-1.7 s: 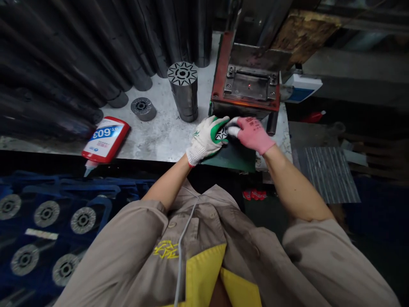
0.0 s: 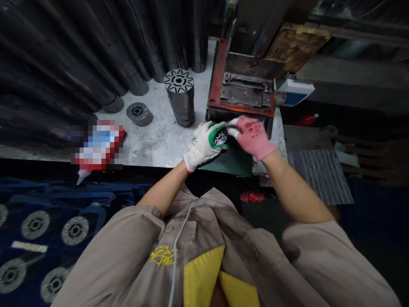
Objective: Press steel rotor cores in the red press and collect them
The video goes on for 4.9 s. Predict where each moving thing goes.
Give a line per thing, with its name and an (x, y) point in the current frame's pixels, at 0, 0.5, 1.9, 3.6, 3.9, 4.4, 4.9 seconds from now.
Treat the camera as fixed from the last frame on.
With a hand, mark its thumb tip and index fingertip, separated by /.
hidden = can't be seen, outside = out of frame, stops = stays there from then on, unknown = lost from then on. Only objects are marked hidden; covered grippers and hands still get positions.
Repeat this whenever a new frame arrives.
left hand: (229, 147)/(223, 124) (229, 148)/(224, 126) (228, 148)/(226, 126) (222, 149)/(227, 129) (221, 147)/(227, 129) (224, 146)/(228, 127) (229, 137)/(226, 124)

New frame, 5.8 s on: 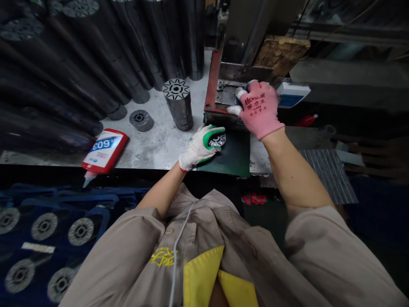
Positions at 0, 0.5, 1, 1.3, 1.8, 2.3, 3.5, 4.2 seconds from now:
right hand: (228, 100)/(242, 101) (221, 144)/(218, 147) (228, 102)/(234, 103) (223, 138)/(223, 138) (226, 110)/(229, 109) (219, 140)/(217, 142) (223, 140)/(223, 139) (226, 135)/(223, 134)

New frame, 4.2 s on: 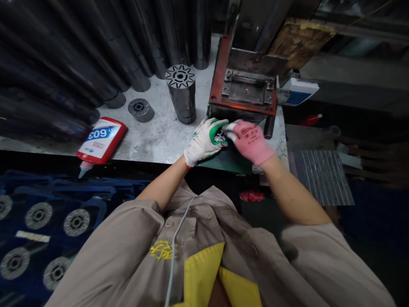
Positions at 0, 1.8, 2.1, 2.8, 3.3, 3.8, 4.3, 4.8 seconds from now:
left hand: (229, 143)/(228, 122) (230, 143)/(228, 122) (230, 142)/(229, 123) (233, 142)/(225, 120) (230, 143)/(226, 120) (228, 143)/(229, 121) (227, 143)/(229, 122) (231, 134)/(229, 120)
right hand: (230, 131)/(227, 130) (229, 127)/(227, 126) (226, 136)/(223, 138) (234, 118)/(233, 118) (236, 94)/(248, 91) (231, 137)/(226, 138) (228, 135)/(224, 134) (233, 105)/(240, 98)

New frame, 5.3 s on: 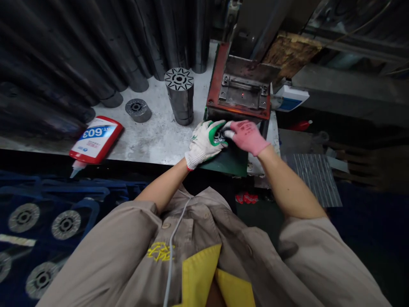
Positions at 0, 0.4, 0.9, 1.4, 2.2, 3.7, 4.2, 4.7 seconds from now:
steel rotor core: (219, 136) (218, 135) (216, 140) (219, 134) (218, 136) (222, 135) (220, 140) (218, 148)
left hand: (228, 146)/(224, 123) (226, 147)/(221, 123) (224, 145)/(225, 126) (225, 137)/(224, 125) (227, 142)/(228, 126) (229, 136)/(227, 126) (225, 146)/(227, 125) (218, 131)/(219, 120)
right hand: (227, 129)/(226, 128) (229, 102)/(243, 97) (221, 139)/(218, 140) (231, 97)/(245, 98) (225, 133)/(223, 132) (247, 141)/(243, 136) (234, 159)/(233, 151) (213, 155)/(218, 133)

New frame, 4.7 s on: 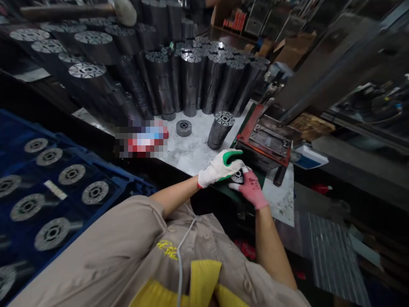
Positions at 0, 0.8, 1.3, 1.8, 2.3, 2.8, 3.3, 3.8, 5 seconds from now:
steel rotor core: (237, 175) (252, 168) (246, 172) (242, 173) (240, 173) (231, 178) (174, 153) (169, 151) (169, 151)
steel rotor core: (224, 121) (224, 121) (224, 121) (224, 121) (224, 121) (224, 121) (224, 121) (224, 123) (235, 166)
left hand: (240, 162)/(242, 154) (258, 178)/(263, 162) (253, 180)/(256, 166) (244, 179)/(246, 164) (245, 185)/(246, 166) (233, 183)/(238, 169) (180, 154)/(177, 141) (231, 134)/(226, 111) (241, 176)/(240, 157)
right hand: (229, 180)/(237, 164) (255, 179)/(254, 173) (254, 179)/(254, 171) (255, 179)/(255, 171) (256, 180)/(255, 172) (255, 180)/(257, 173) (253, 181)/(252, 176) (253, 179)/(250, 174) (252, 141)/(263, 144)

